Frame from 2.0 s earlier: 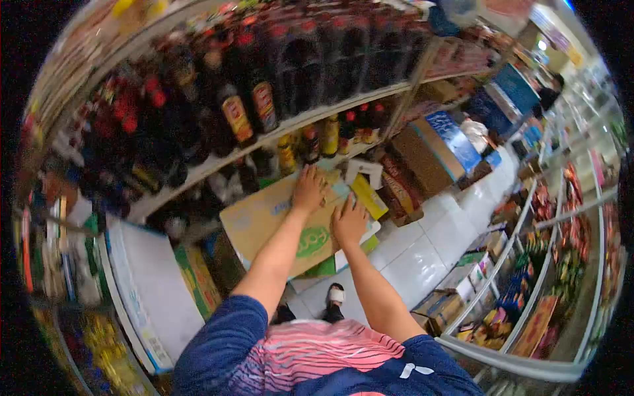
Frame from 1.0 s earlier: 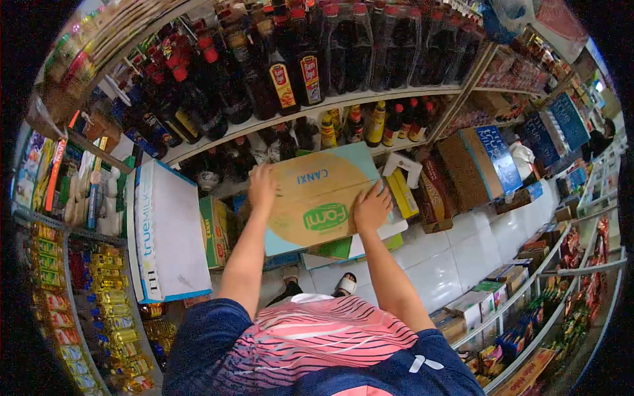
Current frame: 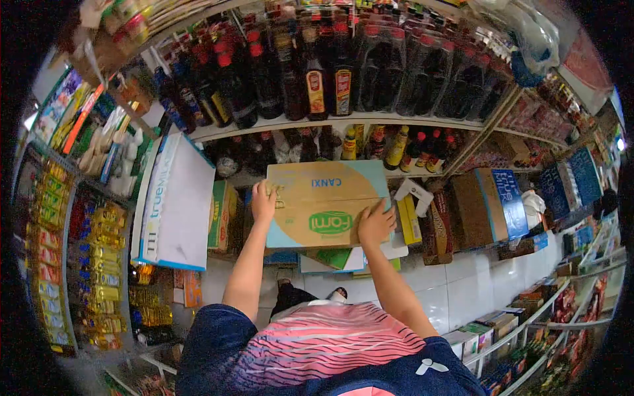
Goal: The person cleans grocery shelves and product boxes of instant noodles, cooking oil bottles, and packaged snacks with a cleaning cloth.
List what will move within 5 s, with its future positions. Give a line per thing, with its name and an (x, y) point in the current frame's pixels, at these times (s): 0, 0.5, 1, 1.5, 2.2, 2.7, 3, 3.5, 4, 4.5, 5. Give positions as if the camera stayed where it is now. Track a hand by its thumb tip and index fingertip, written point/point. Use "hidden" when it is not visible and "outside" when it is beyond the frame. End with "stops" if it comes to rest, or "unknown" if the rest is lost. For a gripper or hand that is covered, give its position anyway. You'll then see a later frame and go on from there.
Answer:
olive-green cleaning cloth: (274, 198) (271, 201) (279, 180) (276, 257) (352, 252) (316, 254) (357, 255) (355, 255) (402, 227) hidden hidden
left hand: (276, 189)/(267, 178) (273, 197)/(265, 195) (283, 166)/(288, 163) (268, 238)/(279, 237) (348, 239)/(358, 241) (324, 203)/(324, 196) (320, 208)/(321, 188) stops
right hand: (369, 210)/(387, 200) (307, 213)/(316, 194) (302, 208)/(311, 189) (302, 210)/(311, 189) (348, 251)/(352, 250) (332, 249)/(321, 245) (368, 246)/(360, 238) (366, 249)/(362, 242) (401, 220)/(393, 223) (391, 210)/(382, 216) (388, 166)/(384, 173)

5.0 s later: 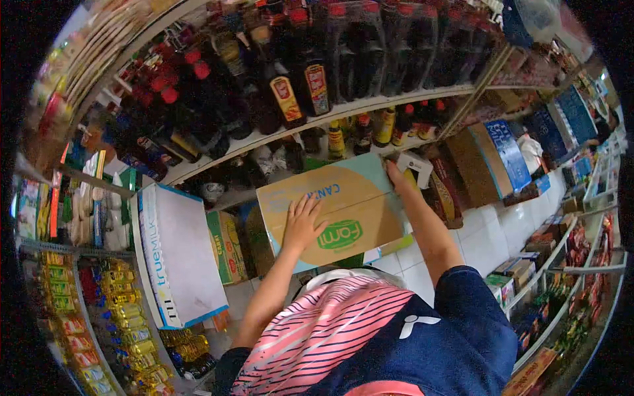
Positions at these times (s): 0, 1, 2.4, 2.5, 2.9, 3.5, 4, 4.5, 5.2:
olive-green cleaning cloth: hidden (307, 164) (400, 360) (415, 361) outside outside hidden hidden hidden
left hand: (325, 221)/(320, 199) (322, 224)/(316, 203) (359, 301)/(366, 289) (387, 325)/(397, 313) (440, 393)/(455, 388) outside unknown
right hand: (384, 156)/(380, 162) (311, 167)/(317, 166) (402, 362)/(409, 358) (415, 364)/(422, 361) outside outside unknown

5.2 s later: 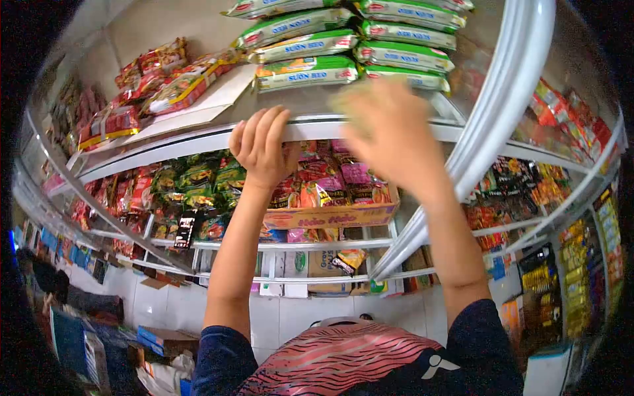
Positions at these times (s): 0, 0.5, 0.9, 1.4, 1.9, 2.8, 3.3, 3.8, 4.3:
olive-green cleaning cloth: (359, 109) (426, 215) (374, 293) (338, 236) (367, 235) (339, 235) (255, 235) (284, 229) (306, 220)
left hand: (294, 135)/(283, 113) (231, 231)/(219, 215) (197, 220)/(185, 217) (309, 250)/(305, 236) (231, 238)/(227, 230) (343, 250)/(336, 236) (263, 239)/(252, 239) (292, 233)/(278, 228) (308, 221)/(290, 216)
right hand: (342, 135)/(346, 108) (420, 232)/(428, 214) (373, 297)/(378, 282) (337, 247)/(338, 231) (367, 247)/(368, 230) (345, 235)/(344, 226) (367, 230)/(367, 230) (366, 235)/(365, 235) (368, 238)/(368, 239)

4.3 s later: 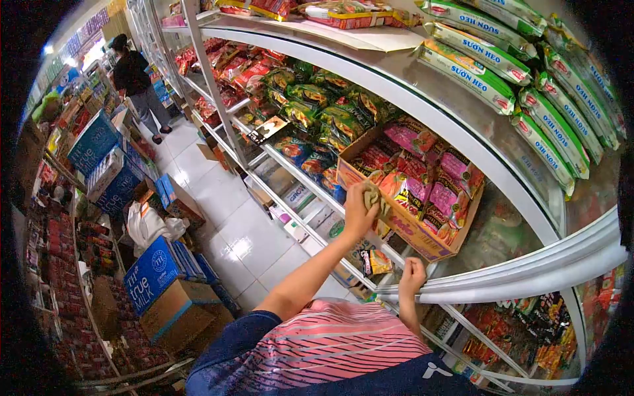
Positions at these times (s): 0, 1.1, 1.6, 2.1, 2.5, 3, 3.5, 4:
olive-green cleaning cloth: (373, 201) (354, 193) (392, 235) (389, 211) (435, 267) (369, 208) (360, 204) (350, 192)
left hand: (375, 203)/(364, 187) (356, 190)/(349, 178) (385, 241)/(385, 222) (390, 220)/(385, 203) (429, 276)/(437, 268) (367, 212)/(370, 201) (355, 205)/(356, 190) (343, 193)/(343, 180)
right hand: (407, 260)/(406, 260) (402, 261)/(403, 261) (401, 262)/(401, 261) (401, 263)/(401, 263) (405, 289)/(404, 287) (398, 285)/(400, 281) (392, 284)/(393, 282) (385, 278)/(404, 254)

